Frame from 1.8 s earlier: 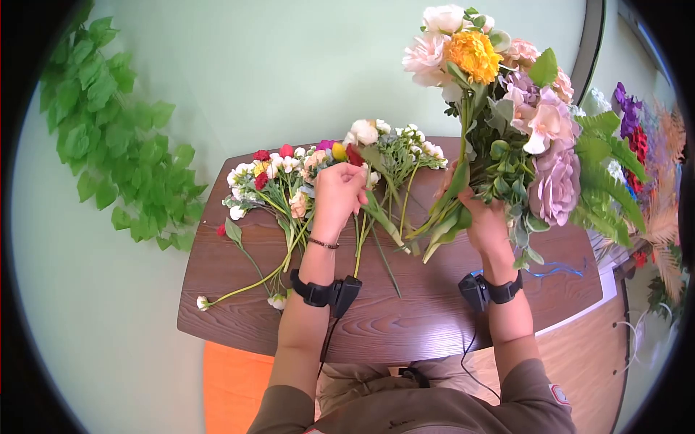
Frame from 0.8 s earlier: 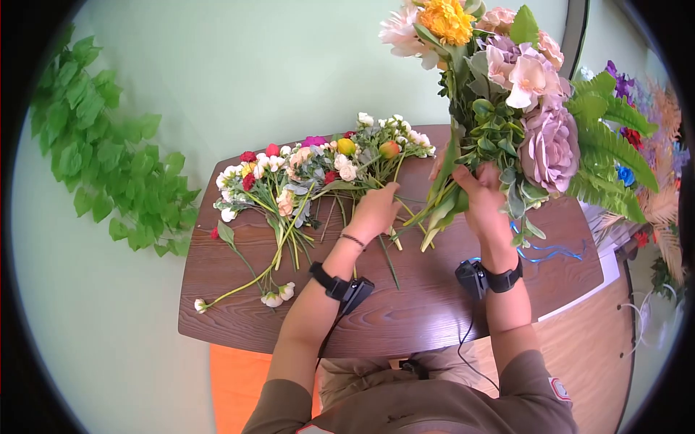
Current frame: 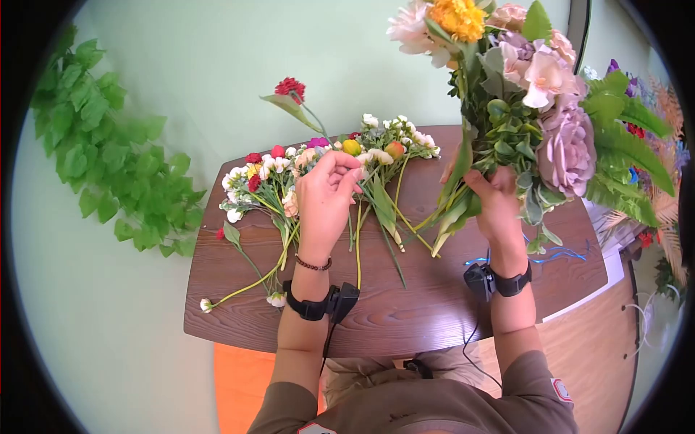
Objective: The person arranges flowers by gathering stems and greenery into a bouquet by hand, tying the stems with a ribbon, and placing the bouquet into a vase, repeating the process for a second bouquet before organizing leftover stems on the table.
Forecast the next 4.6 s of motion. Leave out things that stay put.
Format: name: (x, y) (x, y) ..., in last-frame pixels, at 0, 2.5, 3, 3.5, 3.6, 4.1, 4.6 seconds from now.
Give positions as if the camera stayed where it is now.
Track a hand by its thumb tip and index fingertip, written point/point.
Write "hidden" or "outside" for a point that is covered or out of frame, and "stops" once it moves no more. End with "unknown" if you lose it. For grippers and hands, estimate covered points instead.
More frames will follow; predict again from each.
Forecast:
large mixed flower bouquet: (521, 114) hidden hidden (527, 119) (523, 117) (524, 119) (494, 140)
dark red flower stem: (290, 91) hidden hidden (459, 31) (452, 35) (461, 40) (414, 109)
orange tulip: (394, 150) (394, 150) (394, 150) (397, 171) (395, 175) (385, 170) (399, 171)
left hand: (357, 172)/(357, 166) (372, 173)/(369, 162) (374, 180)/(368, 174) (363, 179)/(359, 179) (363, 187)/(359, 184) (359, 204)/(354, 189) (369, 205)/(365, 198)

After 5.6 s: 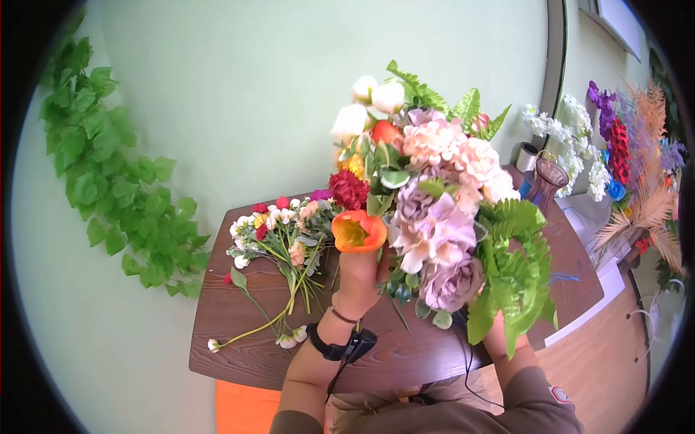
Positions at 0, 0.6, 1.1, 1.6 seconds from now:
left hand: (382, 257)/(387, 232) (390, 252)/(387, 239) (382, 229)/(377, 219) (400, 252)/(388, 250)

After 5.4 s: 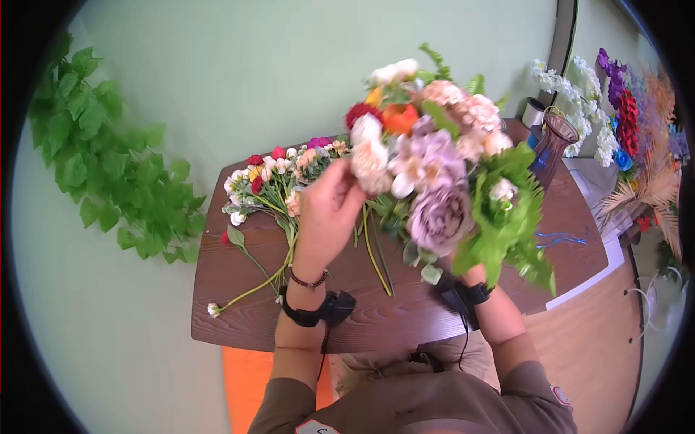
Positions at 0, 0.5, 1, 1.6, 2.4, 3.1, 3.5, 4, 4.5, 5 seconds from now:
large mixed flower bouquet: hidden hidden (493, 155) (481, 168) (469, 181) (476, 188) (472, 195) (454, 198) (438, 194) (432, 196)
dark red flower stem: hidden hidden (422, 90) (407, 108) (392, 127) (408, 126) (388, 132) (367, 149) (359, 137) (346, 134)
orange tulip: hidden hidden (459, 99) (447, 120) (433, 141) (447, 147) (428, 154) (409, 178) (395, 161) (377, 156)
pale pink peony stem: (369, 157) (406, 137) (430, 124) (414, 148) (397, 173) (403, 172) (378, 177) (362, 194) (353, 175) (340, 170)
white three-bloom flower stem: (364, 175) (364, 175) (361, 176) (354, 114) (361, 214) (389, 265) (402, 244) (384, 261) (364, 234) (342, 228)
left hand: (360, 184)/(362, 167) (348, 183)/(344, 182) (368, 213)/(360, 218) (360, 177)/(359, 170) (394, 219)/(393, 201) (401, 227)/(413, 204) (406, 244)/(411, 212) (398, 249)/(394, 208) (393, 244)/(391, 217) (394, 249)/(396, 225)

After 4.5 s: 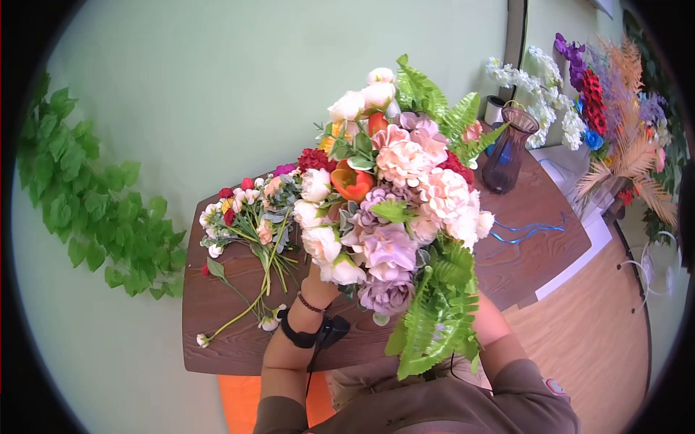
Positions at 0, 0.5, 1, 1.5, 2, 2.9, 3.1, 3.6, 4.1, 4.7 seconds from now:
large mixed flower bouquet: (396, 206) (392, 209) (406, 202) (411, 193) (369, 190) (364, 199) (373, 216) (406, 228) (370, 205) (373, 170)
dark red flower stem: (315, 162) (302, 160) (328, 143) (346, 121) (329, 128) (300, 141) (311, 155) (357, 206) (298, 153) (310, 129)
orange tulip: (352, 180) (333, 178) (366, 157) (376, 139) (314, 145) (307, 160) (334, 187) (385, 248) (319, 176) (324, 122)
pale pink peony stem: (313, 199) (300, 195) (326, 175) (333, 146) hidden hidden hidden (333, 231) hidden hidden
white three-bloom flower stem: (331, 254) (312, 250) (345, 231) (330, 200) hidden hidden hidden (339, 288) (320, 231) (300, 164)
left hand: (358, 260)/(353, 234) (362, 264)/(362, 241) (357, 258)/(352, 231) (383, 264)/(384, 237) (378, 252)/(374, 226) (360, 253)/(358, 241) (362, 253)/(360, 239) (375, 241)/(374, 225) (353, 263)/(354, 245) (382, 237)/(380, 215)
right hand: (408, 225)/(414, 202) (409, 219)/(418, 196) (416, 253)/(421, 229) (389, 231)/(392, 204) (373, 239)/(378, 210) (374, 247)/(366, 226) (376, 244)/(368, 222) (387, 240)/(380, 218) (395, 252)/(387, 229) (385, 240)/(383, 230)

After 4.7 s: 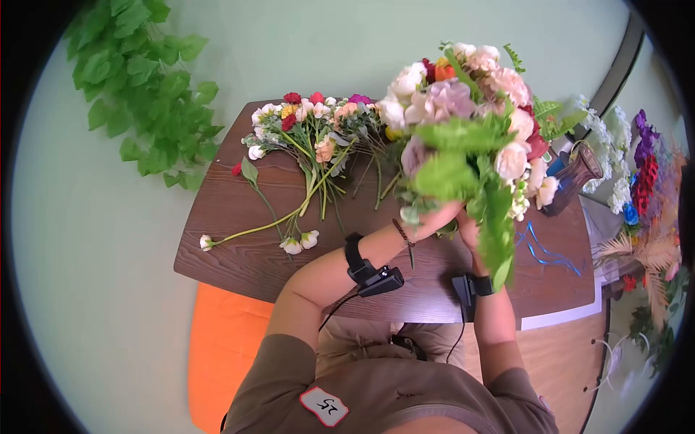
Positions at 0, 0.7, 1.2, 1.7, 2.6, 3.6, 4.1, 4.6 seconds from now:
large mixed flower bouquet: (472, 136) (526, 139) (539, 141) (538, 145) (542, 141) (513, 181) (484, 176) (486, 177)
dark red flower stem: (428, 71) (515, 59) (532, 65) hidden hidden (512, 74) (490, 78) (500, 79)
orange tulip: (444, 72) hidden hidden hidden hidden (522, 106) hidden hidden
white three-bloom flower stem: (400, 98) (477, 64) (498, 63) (496, 61) (497, 65) hidden hidden hidden
peach and cream flower bunch: (350, 117) (350, 117) (350, 117) (357, 115) (364, 56) hidden hidden (437, 125)
left hand: (458, 201)/(461, 180) (408, 164)/(399, 162) (400, 157)/(387, 156) (390, 144)/(380, 155) (383, 97)/(381, 97) unknown
right hand: (455, 206)/(455, 195) (491, 188)/(488, 182) (496, 183)/(494, 180) (497, 183)/(492, 188) (495, 184)/(490, 184) (493, 226)/(501, 212) (478, 182)/(485, 167) (481, 213)/(487, 197)

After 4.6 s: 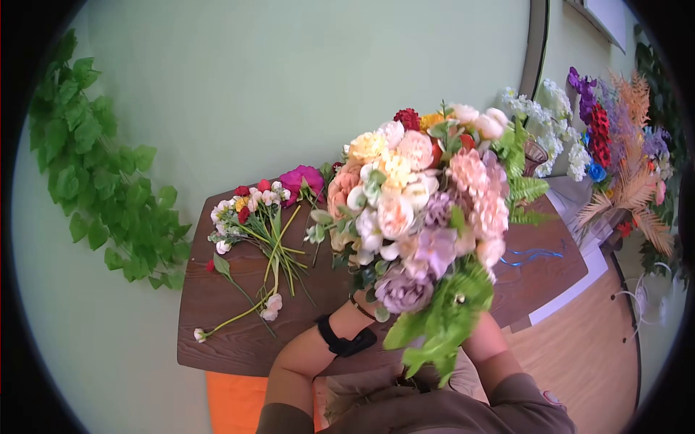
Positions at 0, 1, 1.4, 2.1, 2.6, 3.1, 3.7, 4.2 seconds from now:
large mixed flower bouquet: (421, 217) (389, 207) (389, 206) (384, 198) (351, 194) (352, 202) (351, 197) (352, 206)
right hand: (426, 251)/(428, 235) (403, 238)/(402, 223) (394, 238)/(391, 222) (386, 235)/(380, 219) (391, 256)/(383, 253) (401, 255)/(391, 252) (398, 226)/(399, 246) (407, 221)/(411, 252)

